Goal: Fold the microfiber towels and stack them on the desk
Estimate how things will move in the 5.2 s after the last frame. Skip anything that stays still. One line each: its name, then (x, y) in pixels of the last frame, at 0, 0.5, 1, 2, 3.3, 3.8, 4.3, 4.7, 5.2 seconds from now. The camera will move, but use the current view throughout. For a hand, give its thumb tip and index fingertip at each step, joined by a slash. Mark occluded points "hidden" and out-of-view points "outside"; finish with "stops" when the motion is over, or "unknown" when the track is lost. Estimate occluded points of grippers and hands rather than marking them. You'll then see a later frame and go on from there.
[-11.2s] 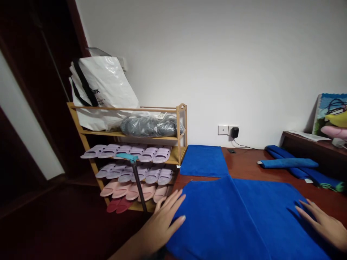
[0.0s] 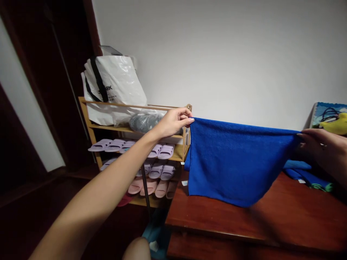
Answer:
royal blue microfiber towel: (236, 160) (228, 181) (215, 194) (213, 195) (216, 207) (215, 208) (213, 207) (208, 206) (216, 216)
stack of folded blue towels: (187, 160) (187, 160) (187, 160) (187, 160) (187, 160) (187, 160) (187, 160) (205, 160) (208, 168)
left hand: (196, 121)/(194, 121) (184, 122)/(183, 123) (190, 151)/(190, 152) (206, 166)/(204, 161) (200, 236)/(208, 208) (194, 253)/(205, 216) (196, 220)/(203, 199) (198, 178)/(197, 169) (201, 196)/(200, 183)

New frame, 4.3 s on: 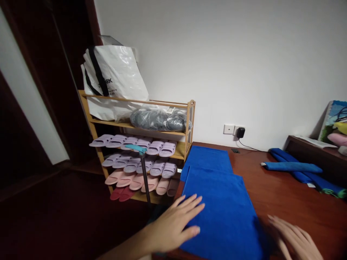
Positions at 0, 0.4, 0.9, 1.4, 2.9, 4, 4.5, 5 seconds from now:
royal blue microfiber towel: (218, 212) (211, 208) (219, 220) (222, 229) (241, 187) (213, 188) (213, 192) (215, 189)
stack of folded blue towels: (209, 158) (209, 160) (212, 169) (215, 174) hidden hidden hidden hidden
left hand: (198, 226)/(207, 203) (201, 178)/(199, 168) (204, 198)/(202, 183) (200, 197)/(201, 187) (185, 113)/(183, 122) (200, 155)/(200, 151) (208, 164)/(205, 157) (210, 196)/(210, 181)
right hand: (267, 229)/(262, 208) (224, 185)/(226, 174) (235, 208)/(234, 190) (250, 211)/(246, 197) (318, 136)/(318, 131) (230, 158)/(232, 158) (220, 166)/(224, 158) (222, 195)/(222, 181)

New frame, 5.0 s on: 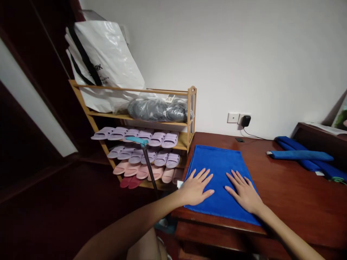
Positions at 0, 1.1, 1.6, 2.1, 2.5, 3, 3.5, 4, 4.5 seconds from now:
royal blue microfiber towel: (220, 179) (219, 191) (220, 188) (221, 174) (216, 157) (214, 146) stops
stained light blue towel: (301, 155) (301, 155) (301, 155) (301, 155) (301, 155) (301, 155) (301, 155) (296, 152) (274, 178)
left hand: (214, 187)/(214, 171) (206, 153)/(202, 148) (210, 217)/(214, 193) (214, 206)/(217, 186) (211, 175)/(213, 166) (208, 160)/(210, 153) stops
right hand: (226, 185)/(226, 171) (232, 158)/(236, 153) (230, 203)/(236, 185) (231, 200)/(234, 184) (225, 174)/(227, 164) (220, 159)/(223, 152) (259, 153)/(263, 149) (264, 157)/(268, 156) (274, 206)/(274, 203)

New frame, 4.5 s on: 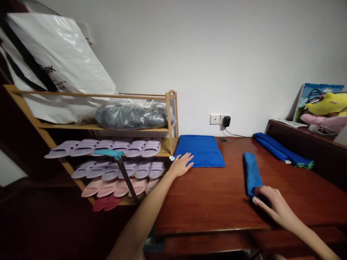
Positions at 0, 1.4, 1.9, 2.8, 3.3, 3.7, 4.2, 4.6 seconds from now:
stained light blue towel: (253, 176) (242, 213) (244, 213) (237, 212) (236, 207) (223, 206) (222, 207) (233, 204)
left hand: (193, 163)/(195, 157) (235, 230)/(231, 203) (243, 220)/(240, 198) (203, 217)/(211, 213) (235, 219)/(238, 202) (191, 204)/(194, 196) (176, 215)/(188, 197) (200, 223)/(204, 198)
right hand: (256, 202)/(256, 199) (240, 198)/(247, 205) (243, 201)/(244, 207) (250, 202)/(242, 188) (251, 203)/(244, 188) (253, 204)/(245, 188) (259, 206)/(252, 190) (268, 206)/(262, 191)

